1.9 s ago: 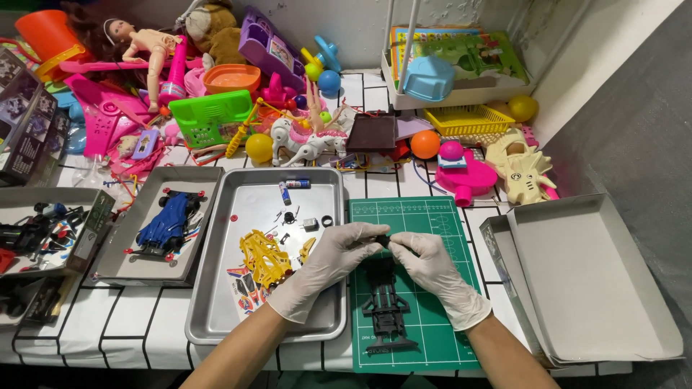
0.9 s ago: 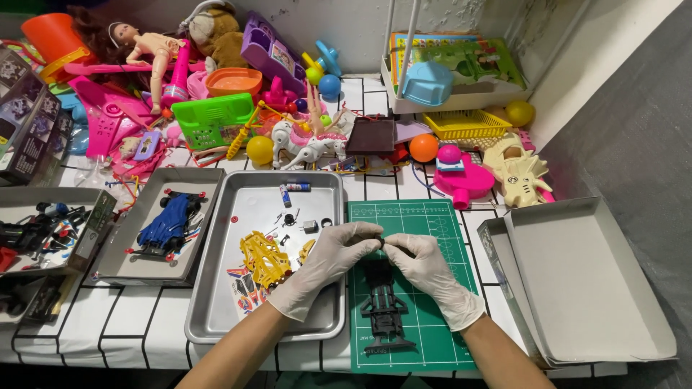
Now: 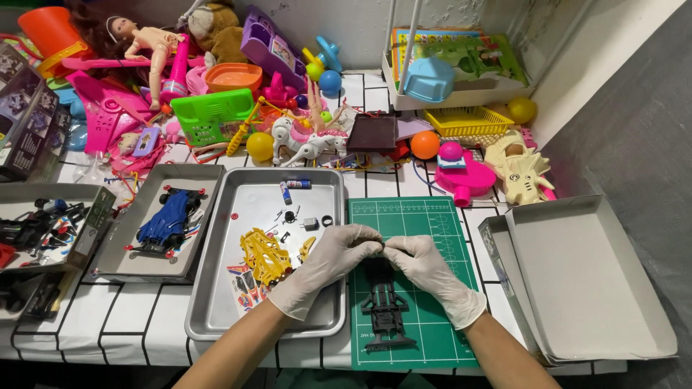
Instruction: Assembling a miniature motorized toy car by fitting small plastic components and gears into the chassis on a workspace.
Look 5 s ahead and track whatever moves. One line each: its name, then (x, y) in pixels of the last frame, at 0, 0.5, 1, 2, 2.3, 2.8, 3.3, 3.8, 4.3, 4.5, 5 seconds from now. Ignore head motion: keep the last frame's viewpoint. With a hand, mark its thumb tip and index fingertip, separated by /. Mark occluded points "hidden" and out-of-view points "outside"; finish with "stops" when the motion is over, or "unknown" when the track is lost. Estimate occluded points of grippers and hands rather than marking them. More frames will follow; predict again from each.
right hand: (382, 249)/(376, 257) (382, 249)/(377, 256) (382, 247)/(374, 252) (384, 244)/(375, 247) (386, 243)/(378, 242) (386, 243)/(377, 248) (383, 244)/(376, 250) (387, 243)/(384, 255) (383, 242)/(381, 255) (384, 239)/(378, 241) (384, 246)/(377, 255)

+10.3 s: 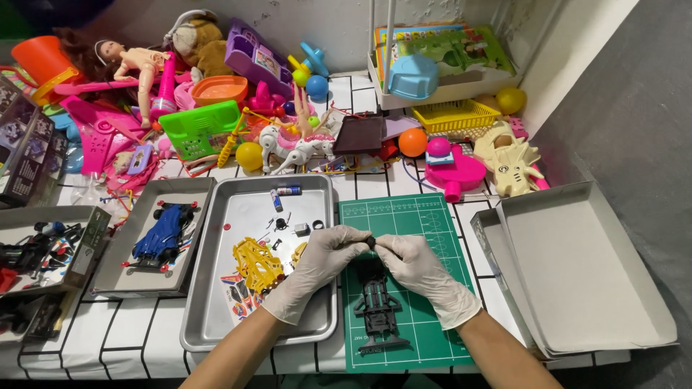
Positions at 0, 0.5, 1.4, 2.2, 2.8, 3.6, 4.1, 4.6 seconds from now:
black toy wheel with tire: (371, 242) (369, 240) (369, 244) (369, 246) (371, 242) (372, 242) (381, 236) (418, 220)
left hand: (370, 246)/(372, 232) (371, 244)/(370, 232) (369, 245)/(371, 232) (371, 249)/(372, 236) (372, 244)/(372, 234) (371, 244)/(373, 231) (370, 242)/(371, 225) (297, 205)/(301, 193)
right hand: (376, 242)/(368, 247) (375, 246)/(369, 258) (374, 247)/(367, 256) (374, 249)/(368, 260) (372, 247)/(370, 258) (376, 244)/(370, 250) (388, 234)/(386, 227) (421, 213)/(422, 208)

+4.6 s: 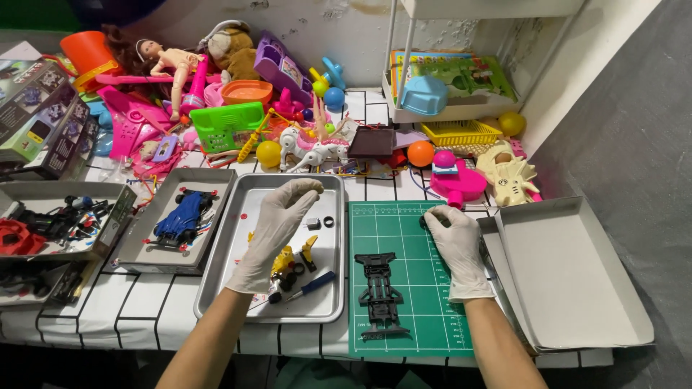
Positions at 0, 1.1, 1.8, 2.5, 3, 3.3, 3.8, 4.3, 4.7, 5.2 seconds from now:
small black wheel hub: (294, 217) (294, 217) (294, 217) (294, 217) (294, 217) (294, 217) (294, 218) (317, 216) (368, 220) (372, 231)
yellow toy car body shell: (281, 260) (250, 238) stops
left hand: (319, 193)/(323, 184) (259, 261)/(272, 250) (279, 220)/(274, 221) (368, 236)/(376, 232) (383, 241)/(390, 234) (360, 229)/(367, 211) (293, 224)/(297, 212) (318, 225)/(325, 211) (370, 227)/(377, 210) (366, 238)/(380, 228)
right hand: (427, 215)/(428, 211) (424, 219)/(432, 204) (428, 214)/(433, 197) (369, 255)/(368, 237) (372, 255)/(382, 238) (374, 251)/(380, 229) (389, 242)/(382, 237) (392, 238)/(385, 236) (394, 234)/(387, 230) (391, 237)/(384, 237)

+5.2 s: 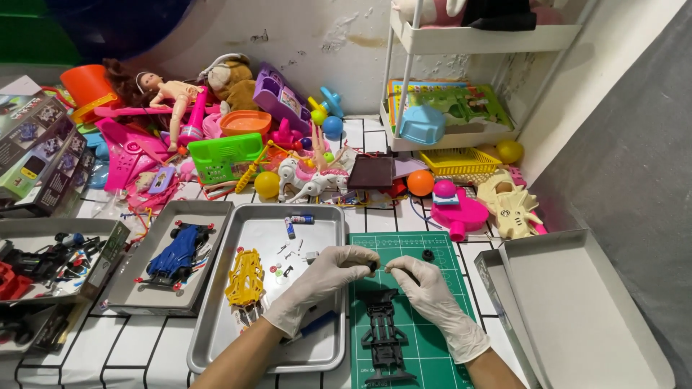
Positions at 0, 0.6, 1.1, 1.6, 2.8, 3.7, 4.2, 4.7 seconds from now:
left hand: (366, 272)/(381, 261) (372, 275)/(380, 263) (372, 275)/(379, 263) (372, 279)/(378, 265) (377, 272)/(381, 264) (378, 272)/(383, 263) (380, 287)/(381, 274) (377, 271)/(382, 269)
right hand: (393, 270)/(386, 270) (387, 278)/(380, 275) (387, 279)/(380, 275) (386, 280)/(379, 277) (385, 280)/(380, 272) (384, 279)/(379, 274) (380, 280)/(373, 282) (383, 279)/(380, 275)

